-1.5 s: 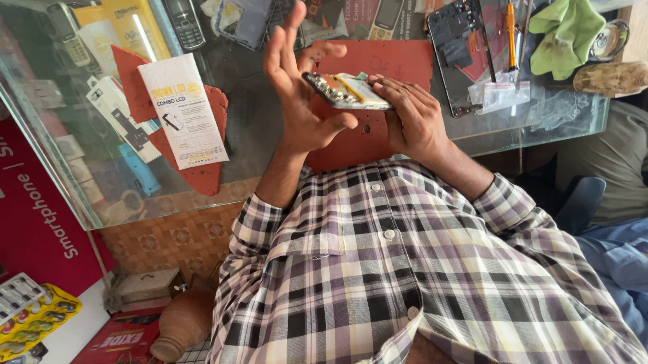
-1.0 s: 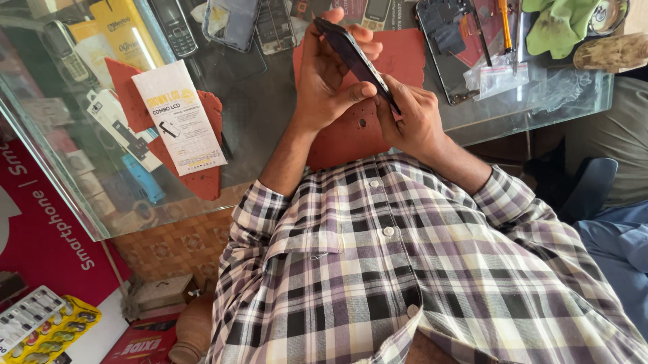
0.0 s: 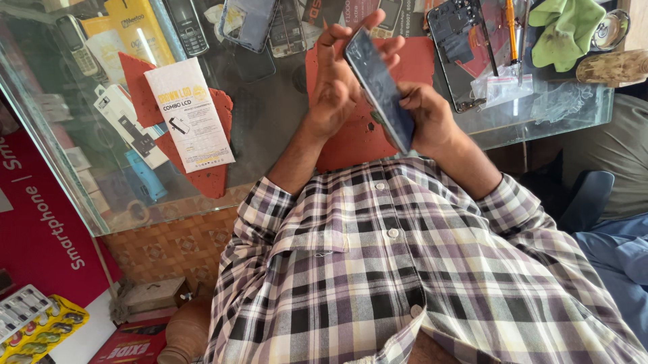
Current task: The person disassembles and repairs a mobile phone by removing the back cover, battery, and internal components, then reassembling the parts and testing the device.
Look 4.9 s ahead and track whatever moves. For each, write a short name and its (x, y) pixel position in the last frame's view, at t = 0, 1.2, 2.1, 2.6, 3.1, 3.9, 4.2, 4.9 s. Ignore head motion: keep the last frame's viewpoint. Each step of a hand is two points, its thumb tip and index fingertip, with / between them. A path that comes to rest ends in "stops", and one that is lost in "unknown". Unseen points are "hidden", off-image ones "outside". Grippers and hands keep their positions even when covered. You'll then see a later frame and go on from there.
smartphone with back cover removed: (380, 91) (368, 80) (370, 79) stops
left hand: (337, 88)/(345, 29) (365, 79)/(357, 52) (377, 82)/(354, 50) (376, 80)/(357, 53) (377, 86)/(359, 52) (372, 80)/(359, 52) (375, 85)/(357, 55) (381, 90)/(364, 62)
right hand: (406, 100)/(381, 101) (392, 103)/(381, 90) (395, 104)/(387, 95) (399, 101)/(389, 94) (397, 102)/(390, 94) (397, 103)/(387, 89) (392, 105)/(383, 97) (399, 101)/(390, 95)

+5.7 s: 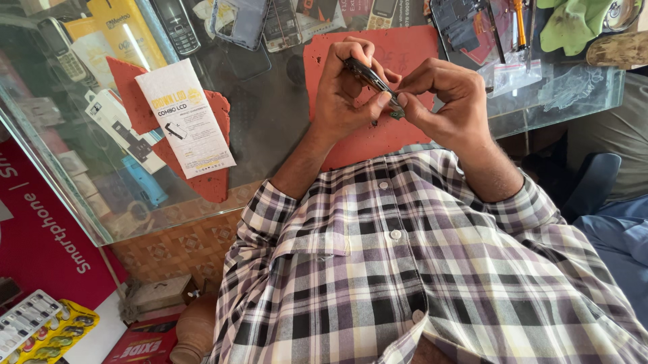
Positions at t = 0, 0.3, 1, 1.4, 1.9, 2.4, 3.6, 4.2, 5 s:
smartphone with back cover removed: (375, 83) (375, 83) (378, 84) (381, 82) (381, 84) (385, 84) (390, 87) (382, 84) (379, 84)
right hand: (403, 98)/(405, 98) (401, 99)/(408, 100) (401, 95)/(405, 95) (405, 95)/(404, 90) (401, 100)/(409, 97) (409, 100)/(408, 96) (407, 103)/(409, 98) (409, 112)/(404, 101) (408, 110)/(403, 103)

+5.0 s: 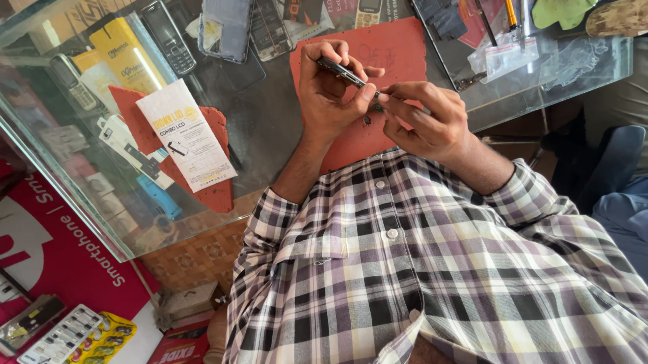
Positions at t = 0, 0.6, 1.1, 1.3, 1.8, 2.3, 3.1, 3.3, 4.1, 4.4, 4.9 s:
smartphone with back cover removed: (358, 82) (354, 80) (362, 81) (362, 81) (348, 85) (359, 80) (395, 77) stops
left hand: (371, 87)/(341, 60) (359, 77)/(331, 44) (362, 75)/(320, 16) (365, 76)/(320, 15) (326, 81)/(347, 13) (333, 73)/(379, 20) (372, 87)/(419, 21) (371, 80)/(420, 26) (368, 80)/(418, 32) stops
right hand: (391, 104)/(382, 98) (401, 100)/(397, 83) (378, 102)/(383, 88) (377, 102)/(383, 91) (465, 87)/(453, 68) (483, 67)/(444, 83) (427, 117)/(400, 80) (423, 126)/(399, 79) (424, 128)/(398, 83) (429, 124)/(402, 90) (424, 123)/(401, 87)

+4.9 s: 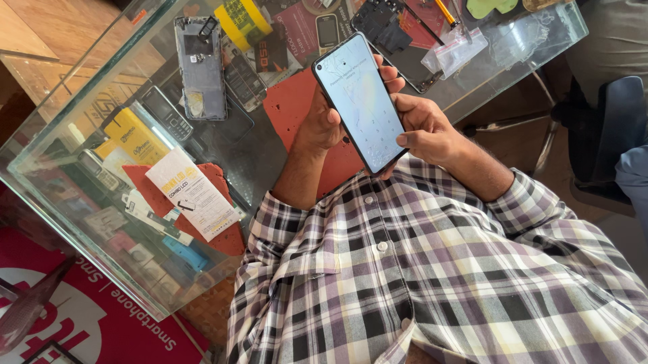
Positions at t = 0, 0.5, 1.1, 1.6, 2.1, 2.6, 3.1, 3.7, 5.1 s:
smartphone with back cover removed: (361, 103) (363, 103) (362, 104) (364, 105) (376, 102) (371, 104) (369, 105) (363, 105) (355, 100)
left hand: (333, 117)/(375, 57) (340, 120)/(376, 57) (330, 115)/(378, 58) (333, 115)/(378, 59) (358, 122)/(387, 58) (343, 122)/(381, 59) (342, 123)/(380, 58) (332, 120)/(377, 59) (343, 114)/(323, 53)
right hand: (401, 137)/(372, 108) (397, 134)/(376, 106) (402, 134)/(374, 111) (406, 137)/(381, 116) (386, 126)/(389, 114) (393, 127)/(393, 117) (398, 121)/(394, 117) (405, 142)/(377, 113) (362, 151)/(359, 98)

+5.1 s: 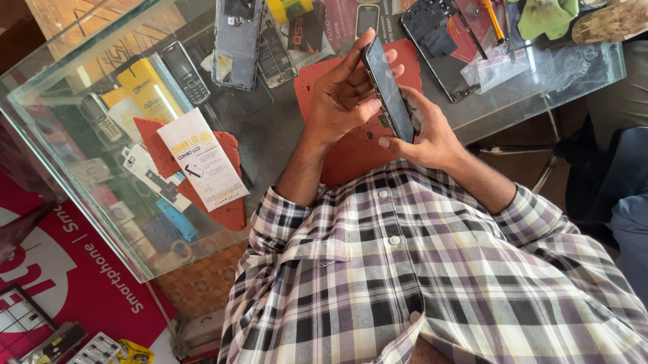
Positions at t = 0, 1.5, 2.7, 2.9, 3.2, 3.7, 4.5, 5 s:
smartphone with back cover removed: (388, 90) (389, 93) (390, 95) (390, 95) (389, 95) (388, 89) (369, 107) (367, 108)
left hand: (373, 102)/(367, 35) (372, 105)/(369, 38) (377, 110)/(371, 40) (378, 111)/(370, 41) (378, 110)/(370, 40) (361, 113)/(367, 37) (369, 75)/(352, 74) (370, 74)/(354, 73)
right hand: (385, 142)/(389, 90) (387, 145)/(392, 89) (386, 147)/(393, 89) (387, 148)/(392, 89) (387, 148)/(394, 89) (380, 138)/(410, 71) (388, 99)/(389, 106) (384, 103)/(390, 111)

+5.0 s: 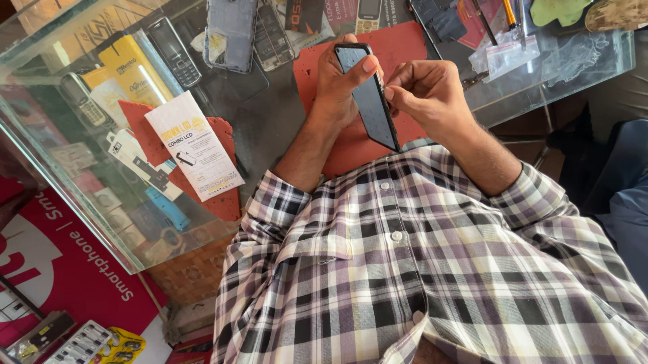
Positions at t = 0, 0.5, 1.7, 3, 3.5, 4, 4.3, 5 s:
smartphone with back cover removed: (369, 96) (370, 95) (370, 97) (369, 100) (368, 97) (390, 103) (391, 109) (415, 104)
left hand: (373, 60)/(355, 58) (375, 62)/(359, 60) (376, 63)/(359, 60) (376, 65)/(354, 63) (369, 64)/(353, 63) (340, 173)/(360, 98) (391, 156)/(380, 123) (426, 106)/(404, 99)
right hand: (387, 91)/(393, 99) (390, 91)/(394, 97) (389, 94)/(396, 99) (386, 96)/(392, 103) (389, 95)/(388, 95) (402, 115)/(413, 113) (395, 123)/(413, 120) (418, 109)/(422, 96)

